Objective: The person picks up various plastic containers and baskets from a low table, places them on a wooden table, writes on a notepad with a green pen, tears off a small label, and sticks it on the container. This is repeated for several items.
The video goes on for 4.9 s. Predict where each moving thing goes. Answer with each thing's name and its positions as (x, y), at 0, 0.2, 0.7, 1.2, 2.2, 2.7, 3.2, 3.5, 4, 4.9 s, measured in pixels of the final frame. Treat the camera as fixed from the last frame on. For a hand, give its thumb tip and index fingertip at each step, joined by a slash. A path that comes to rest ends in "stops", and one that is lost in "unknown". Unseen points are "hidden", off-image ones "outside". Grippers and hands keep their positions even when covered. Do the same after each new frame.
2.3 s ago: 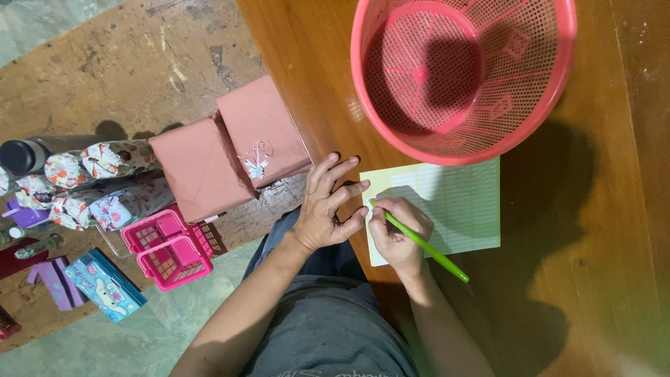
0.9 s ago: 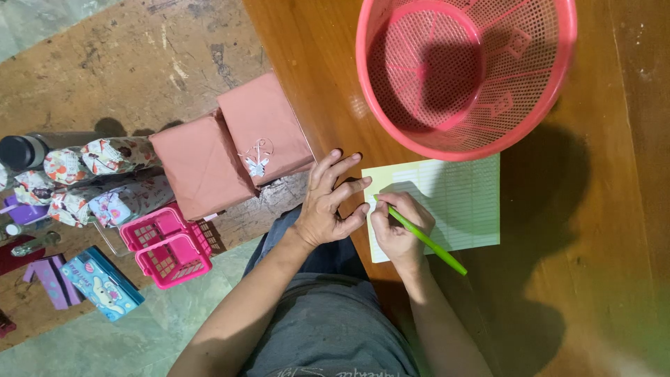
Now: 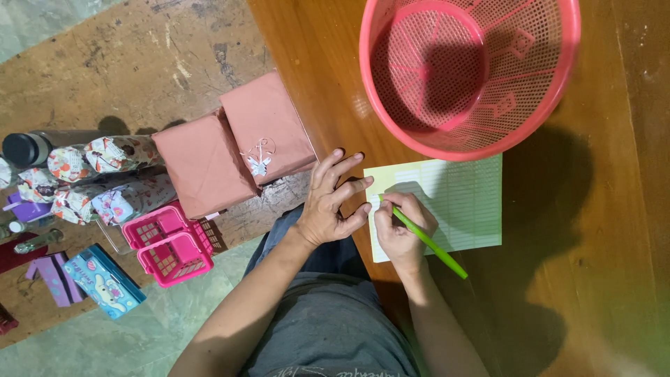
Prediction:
green pen: (424, 238) (424, 239) (437, 240) (455, 216) (475, 187) stops
pale yellow sheet of labels: (439, 207) (439, 208) (440, 208) (434, 209) (462, 203) (462, 199) (462, 198) (466, 200) (461, 198) (480, 201)
small white label: hidden hidden hidden hidden hidden hidden hidden (389, 191) (405, 190) (404, 188)
left hand: (368, 208)/(369, 183) (368, 208)/(369, 183) (367, 208)/(368, 183) (366, 202)/(366, 170) (379, 194)/(371, 164) (383, 200)/(382, 171) (385, 200)/(383, 172) (385, 200)/(384, 173) (376, 199)/(377, 168) (395, 193)/(400, 182)
right hand: (386, 202)/(388, 197) (388, 202)/(388, 196) (394, 201)/(393, 196) (455, 186)/(461, 162) (395, 193)/(399, 186) (386, 194)/(396, 186) (391, 196)/(395, 188) (396, 196)/(397, 188) (408, 193)/(407, 190) (418, 193)/(422, 179)

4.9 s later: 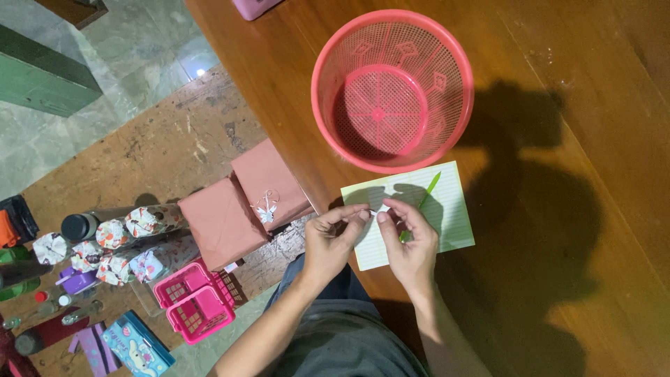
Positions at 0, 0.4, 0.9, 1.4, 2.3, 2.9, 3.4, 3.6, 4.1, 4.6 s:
small white label: (375, 213) (374, 188) (375, 172) (375, 172) (375, 172) (376, 151) outside outside outside outside
round coral mesh basket: (390, 92) (390, 92) (390, 92) (390, 92) (388, 93) (408, 81) outside outside outside outside
left hand: (364, 217)/(368, 207) (364, 197)/(366, 182) (362, 178)/(369, 173) (372, 169)/(376, 176) (354, 171)/(367, 181) (350, 144)/(352, 130) (393, 99)/(381, 71) (395, 114)/(383, 86) (400, 120)/(388, 96) (402, 117)/(391, 94)
right hand: (382, 215)/(386, 202) (388, 195)/(389, 191) (389, 172)/(389, 172) (386, 171)/(395, 178) (406, 174)/(439, 148) (442, 151)/(435, 153) outside outside outside outside

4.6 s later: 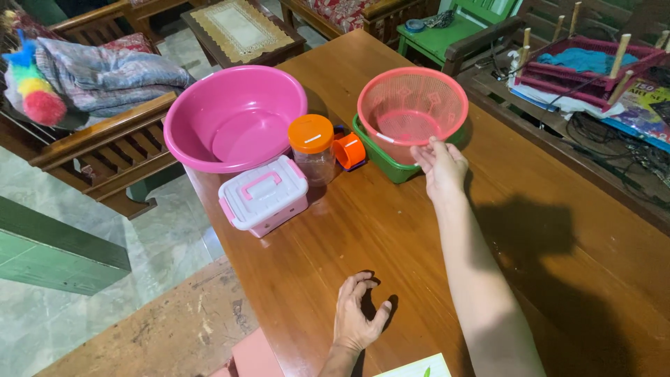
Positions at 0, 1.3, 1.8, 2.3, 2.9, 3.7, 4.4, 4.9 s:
round coral mesh basket: (412, 110) (412, 126) hidden hidden hidden hidden hidden hidden
left hand: (386, 305)/(375, 285) (370, 294)/(376, 286) (362, 321)/(364, 309) outside outside outside outside outside
right hand: (434, 137)/(433, 145) (383, 319)/(381, 309) (385, 313)/(393, 316) (372, 292)/(372, 290) outside outside outside outside

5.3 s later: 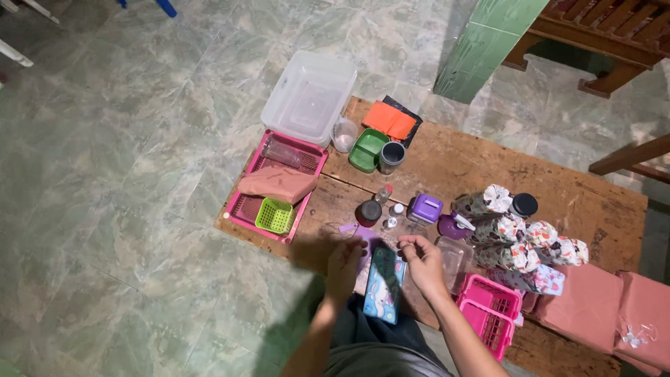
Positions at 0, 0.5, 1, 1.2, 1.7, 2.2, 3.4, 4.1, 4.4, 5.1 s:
clear rectangular plastic tub: (309, 96) (309, 96) (309, 96) (309, 96) (298, 104) (302, 100) (310, 103) (315, 107) (317, 106) (310, 98)
left hand: (358, 248)/(361, 240) (326, 202)/(331, 197) (293, 143)/(293, 137) (304, 144)/(303, 135) (310, 155)/(309, 153) (309, 143)/(314, 141) (312, 145)/(312, 142) (316, 156)/(310, 155) (317, 157)/(313, 158) (311, 143)/(308, 142)
right hand: (404, 244)/(399, 240) (351, 205)/(347, 202) (317, 166)/(320, 159) (316, 160)/(320, 155) (318, 159)/(321, 154) (321, 162)/(322, 158) (315, 143)/(318, 134) (315, 138)/(316, 129) (314, 133)/(317, 125) (306, 125)/(309, 124)

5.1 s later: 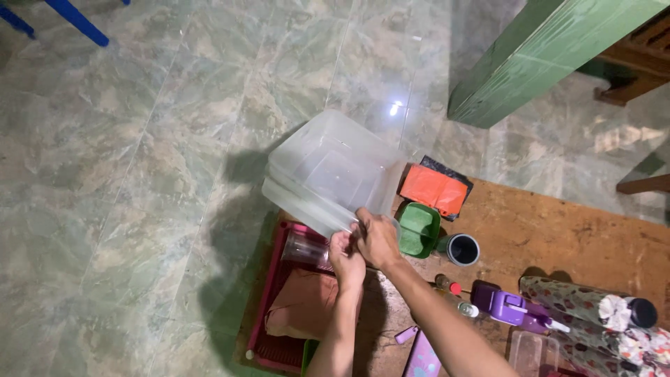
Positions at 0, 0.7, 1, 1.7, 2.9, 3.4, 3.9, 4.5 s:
clear rectangular plastic tub: (339, 174) (434, 213) (478, 262) (543, 287) (551, 284) (415, 266) (376, 259) (392, 253)
clear rectangular plastic tub: (325, 191) (408, 238) (453, 294) (476, 312) (282, 241) (270, 217) (277, 200) (292, 186)
left hand: (357, 235)/(353, 235) (424, 315)/(416, 310) (475, 340)/(396, 283) (496, 364)/(449, 312) (286, 265)/(278, 255) (274, 237)/(265, 249) (280, 245)/(278, 240) (314, 237)/(324, 241)
right hand: (356, 226)/(361, 224) (442, 311)/(449, 306) (495, 365)/(505, 356) outside outside (477, 350)/(474, 340) (436, 330)/(435, 320) (435, 328)/(438, 319)

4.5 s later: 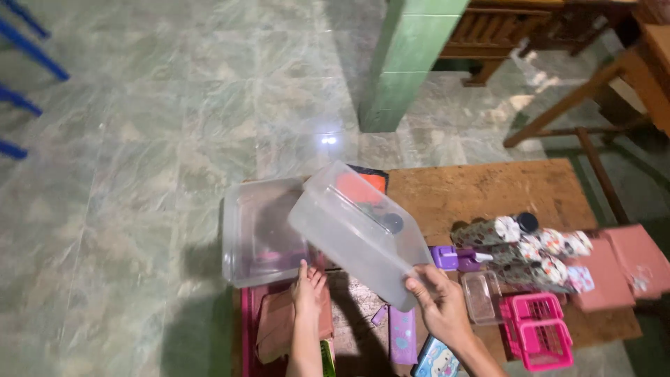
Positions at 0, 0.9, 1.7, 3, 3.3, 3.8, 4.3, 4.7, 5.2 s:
clear rectangular plastic tub: (361, 235) (529, 290) outside outside outside outside outside outside outside
left hand: (303, 262)/(313, 264) (439, 313)/(426, 264) outside/(638, 337) outside outside outside outside outside outside
right hand: (409, 281)/(411, 275) outside outside outside outside outside outside outside outside

